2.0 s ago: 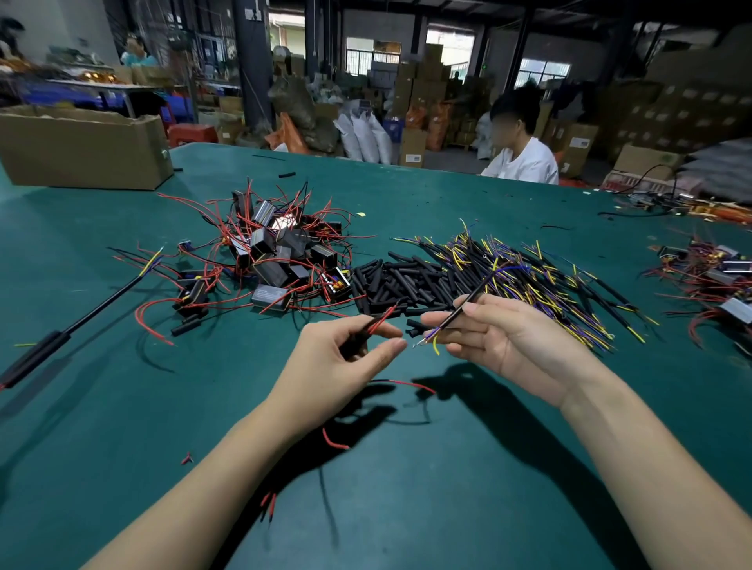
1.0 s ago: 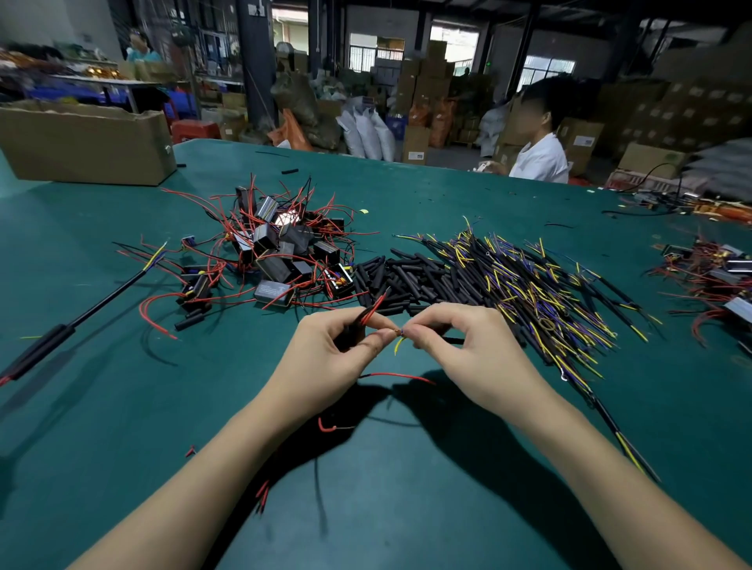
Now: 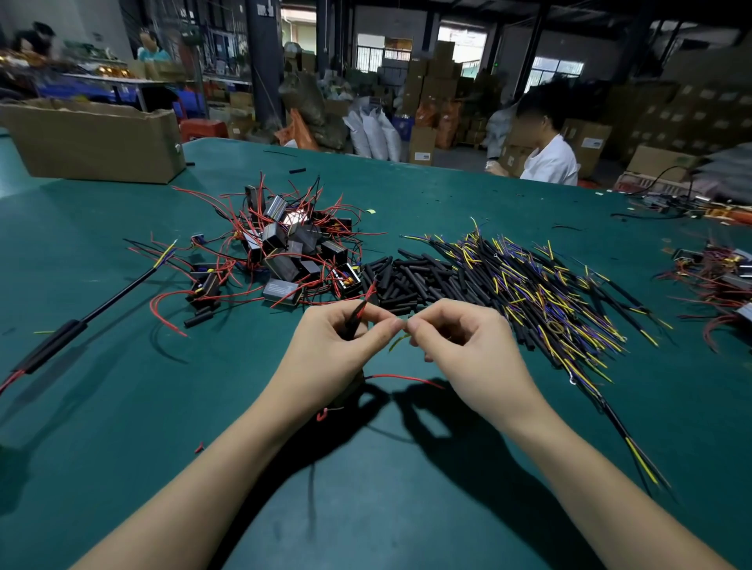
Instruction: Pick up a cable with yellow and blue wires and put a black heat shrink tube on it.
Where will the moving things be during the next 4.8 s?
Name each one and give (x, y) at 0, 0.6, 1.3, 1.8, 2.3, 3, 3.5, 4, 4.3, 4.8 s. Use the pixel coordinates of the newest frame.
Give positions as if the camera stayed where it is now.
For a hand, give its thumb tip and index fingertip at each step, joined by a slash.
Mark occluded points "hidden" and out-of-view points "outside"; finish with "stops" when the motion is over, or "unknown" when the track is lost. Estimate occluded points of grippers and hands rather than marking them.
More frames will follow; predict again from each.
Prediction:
black cable with yellow and blue wires: (401, 337) (410, 321) (419, 330) (413, 336) (410, 335) (408, 330) (411, 330) (451, 339) (420, 358) (420, 363)
black electronic component with red wires: (343, 396) (343, 395) (338, 413) (351, 401) (348, 404) (347, 407) (346, 410) (349, 413) (343, 415) (334, 417)
black heat shrink tube: (351, 326) (353, 325) (361, 335) (366, 337) hidden hidden (366, 347) (366, 343) (370, 347) (376, 355)
left hand: (398, 319)/(396, 333) (400, 320)/(398, 332) (416, 327)/(407, 336) (393, 317)/(405, 306) (399, 311)/(404, 319) (402, 313)/(407, 328) (409, 324)/(408, 324) (407, 329)/(414, 340) (408, 343)/(403, 332) (407, 335)/(396, 343)
right hand: (409, 320)/(408, 337) (408, 322)/(411, 329) (423, 310)/(418, 317) (416, 319)/(410, 324) (411, 319)/(407, 324) (411, 319)/(412, 322) (413, 325)/(413, 331) (418, 330)/(419, 335) (412, 337)/(412, 349) (412, 338)/(413, 351)

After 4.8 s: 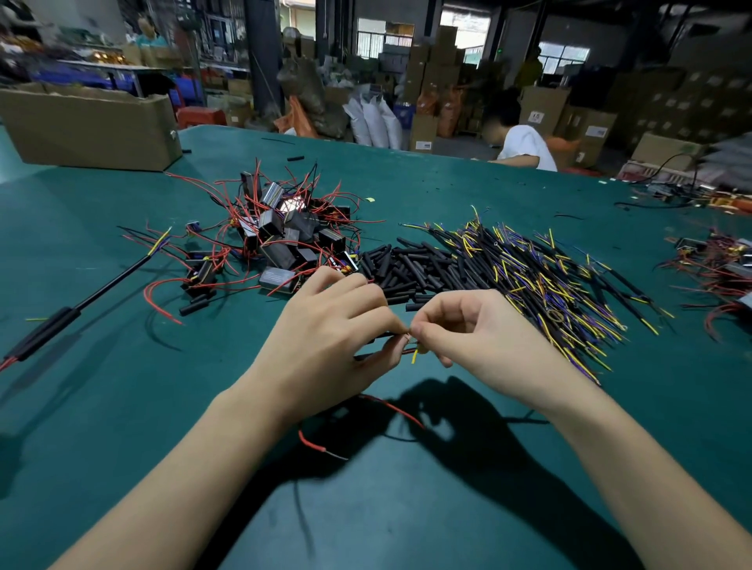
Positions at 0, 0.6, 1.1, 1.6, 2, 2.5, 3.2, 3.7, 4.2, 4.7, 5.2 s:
black cable with yellow and blue wires: (417, 350) (441, 329) (414, 345) (441, 326) (471, 367) (485, 381) (448, 345) (450, 334) (454, 334) (463, 378) (445, 354)
black electronic component with red wires: (329, 405) (318, 408) (319, 403) (320, 398) hidden hidden hidden (309, 397) (320, 406) (306, 381) (292, 356)
black heat shrink tube: (372, 342) (379, 350) (388, 358) (373, 357) hidden hidden (385, 365) (366, 359) (377, 360) (385, 358) hidden
left hand: (404, 323)/(393, 330) (404, 319)/(392, 331) (400, 321)/(394, 321) (401, 321)/(405, 333) (406, 326)/(396, 329) (404, 332)/(398, 332) (404, 335)/(405, 340) (394, 319)/(394, 324) (402, 326)/(400, 335) (394, 325)/(388, 326) (402, 329)/(402, 318)
right hand: (409, 325)/(409, 339) (410, 321)/(413, 330) (408, 322)/(408, 334) (409, 315)/(411, 327) (410, 331)/(410, 346) (409, 337)/(417, 352) (410, 334)/(417, 343) (406, 328)/(405, 324) (415, 327)/(414, 328) (404, 312)/(407, 344) (411, 322)/(411, 337)

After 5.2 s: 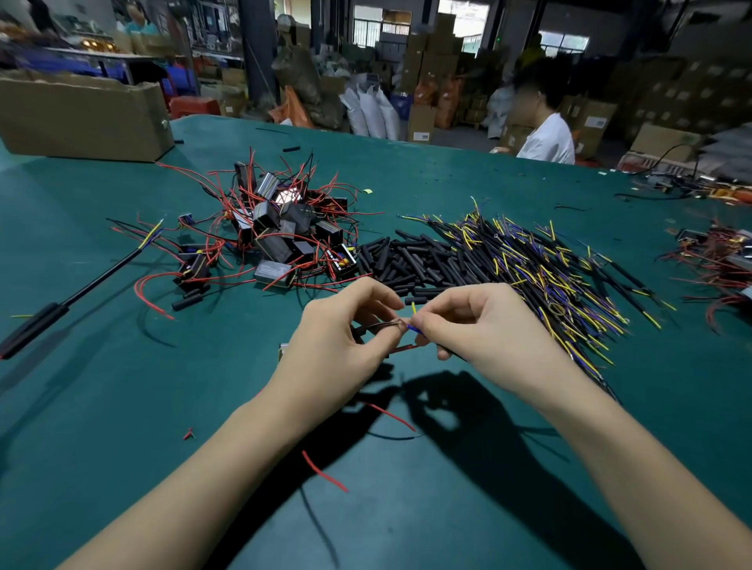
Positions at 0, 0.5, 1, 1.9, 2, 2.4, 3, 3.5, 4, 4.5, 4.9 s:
black cable with yellow and blue wires: (447, 349) (421, 315) (417, 311) (411, 305) (412, 305) (420, 313) (400, 328) (463, 360) (463, 366) (453, 338) (451, 336)
black electronic component with red wires: (289, 353) (310, 402) (313, 399) (307, 399) (308, 397) (307, 407) (302, 407) hidden hidden hidden hidden
left hand: (402, 324)/(402, 313) (393, 308)/(412, 326) (393, 305)/(404, 306) (395, 295)/(403, 308) (394, 295)/(401, 309) (400, 304)/(408, 318) (393, 309)/(394, 336) (397, 304)/(404, 312) (402, 309)/(402, 314) (400, 313)/(405, 330) (398, 314)/(397, 316)
right hand: (411, 317)/(411, 332) (414, 313)/(417, 316) (411, 310)/(413, 312) (403, 310)/(398, 309) (402, 310)/(400, 310) (399, 317)/(405, 320) (411, 301)/(413, 316) (427, 290)/(406, 320) (409, 322)/(401, 333) (409, 323)/(411, 330) (409, 321)/(407, 325)

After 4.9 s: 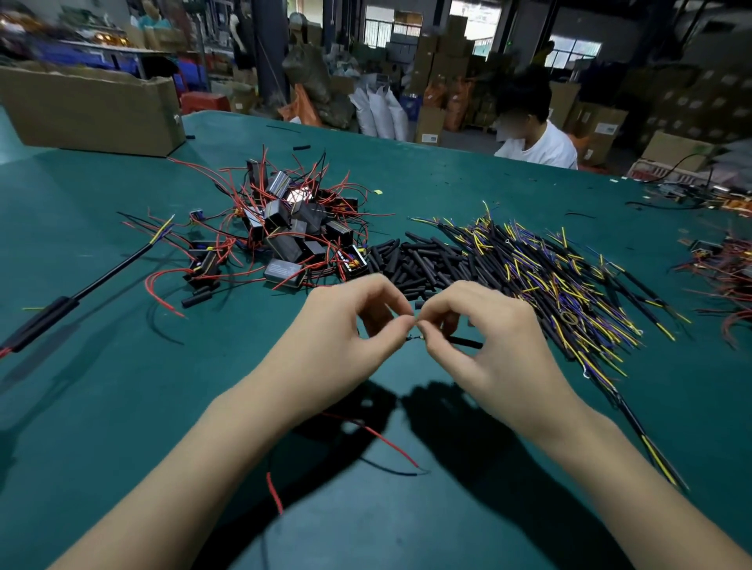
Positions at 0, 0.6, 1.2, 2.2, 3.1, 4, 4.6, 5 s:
black cable with yellow and blue wires: (466, 343) (465, 349) (428, 342) (433, 359) (447, 345) (417, 339) (476, 347) (479, 348)
black electronic component with red wires: hidden hidden hidden hidden hidden (309, 419) (317, 400) (312, 388)
black heat shrink tube: hidden (370, 340) (381, 337) (378, 347) (377, 337) (366, 355) (396, 331) (407, 327)
left hand: (413, 319)/(411, 322) (411, 327)/(408, 330) (418, 334)/(409, 329) (413, 343)/(401, 357) (410, 324)/(414, 327) (413, 348)/(395, 375) (397, 331)/(394, 347) (404, 332)/(403, 335)
right hand: (423, 326)/(422, 331) (419, 330)/(421, 334) (418, 327)/(422, 339) (419, 336)/(424, 347) (422, 319)/(421, 331) (425, 310)/(425, 322) (432, 314)/(434, 324) (430, 317)/(431, 325)

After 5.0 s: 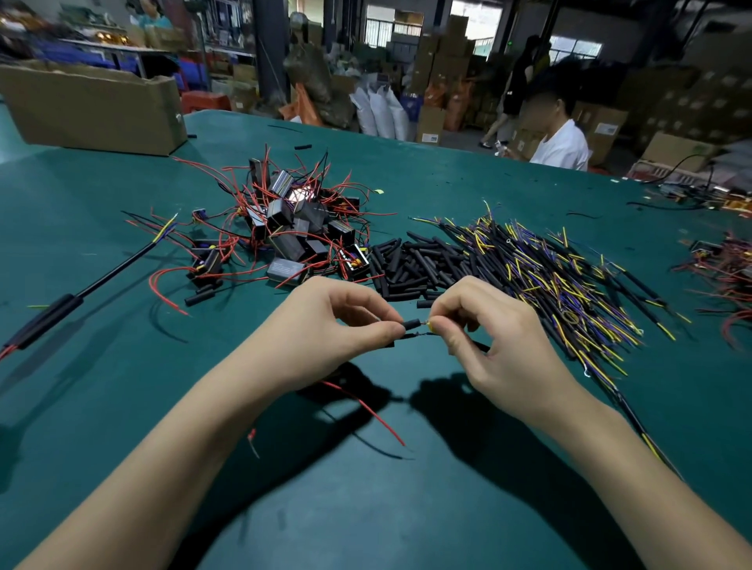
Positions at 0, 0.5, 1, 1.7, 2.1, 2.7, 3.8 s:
black cable with yellow and blue wires: (481, 347) (475, 351) (488, 331) (480, 324) (486, 338) (443, 329) (437, 332)
black electronic component with red wires: (315, 385) (313, 387) (339, 385) (295, 335) (291, 330) hidden hidden
black heat shrink tube: (409, 326) (409, 331) (397, 324) (377, 328) (394, 331) (388, 330) (400, 335)
left hand: (406, 330)/(405, 333) (407, 337)/(405, 333) (407, 331)/(416, 318) (414, 321)/(417, 325) (414, 319)/(416, 316) (383, 344)/(377, 333) (400, 331)/(401, 331)
right hand: (432, 316)/(433, 323) (424, 320)/(426, 330) (435, 328)/(434, 332) (446, 327)/(438, 323) (433, 330)/(422, 326) (439, 332)/(430, 330) (432, 333)/(433, 337)

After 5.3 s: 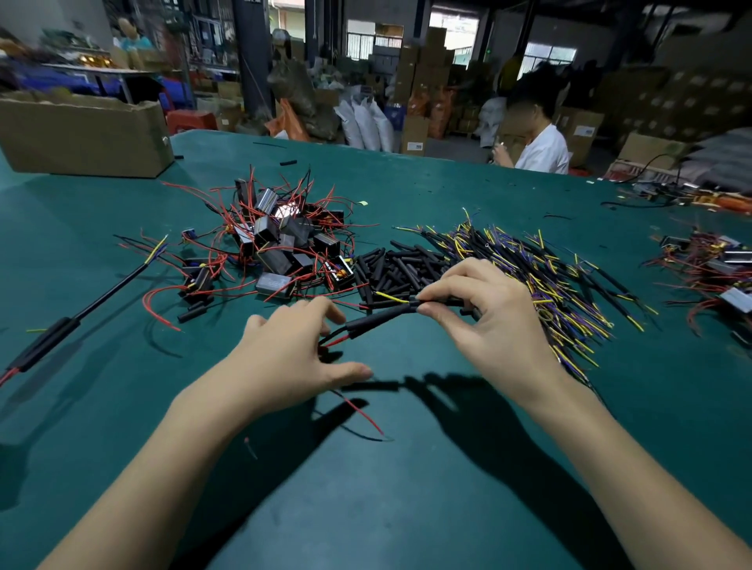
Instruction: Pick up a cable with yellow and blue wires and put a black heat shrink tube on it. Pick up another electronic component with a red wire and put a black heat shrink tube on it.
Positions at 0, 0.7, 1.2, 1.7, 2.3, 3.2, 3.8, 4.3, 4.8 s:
black cable with yellow and blue wires: (452, 308) (214, 288) (160, 293) (155, 281) stops
black electronic component with red wires: (320, 353) (121, 370) hidden hidden (42, 431) stops
black heat shrink tube: (367, 323) (165, 321) (114, 328) (121, 325) stops
black electronic component with red wires: (338, 271) (338, 271) (338, 271) (338, 271) (340, 261) (385, 226) (386, 327) (365, 367) (388, 322)
left hand: (378, 364)/(349, 317) (113, 358)/(118, 338) (79, 367)/(77, 329) (123, 373)/(123, 344) (245, 364)/(242, 345) (300, 274)/(303, 268) (328, 277)/(329, 265) (342, 285)/(356, 267) (330, 266)/(327, 248)
right hand: (420, 303)/(419, 298) (227, 277)/(222, 272) (158, 278)/(158, 273) (236, 274)/(231, 259) (335, 262)/(332, 239) (372, 179)/(371, 199) (364, 280)/(360, 307) (361, 287)/(361, 285) (446, 246)/(445, 248)

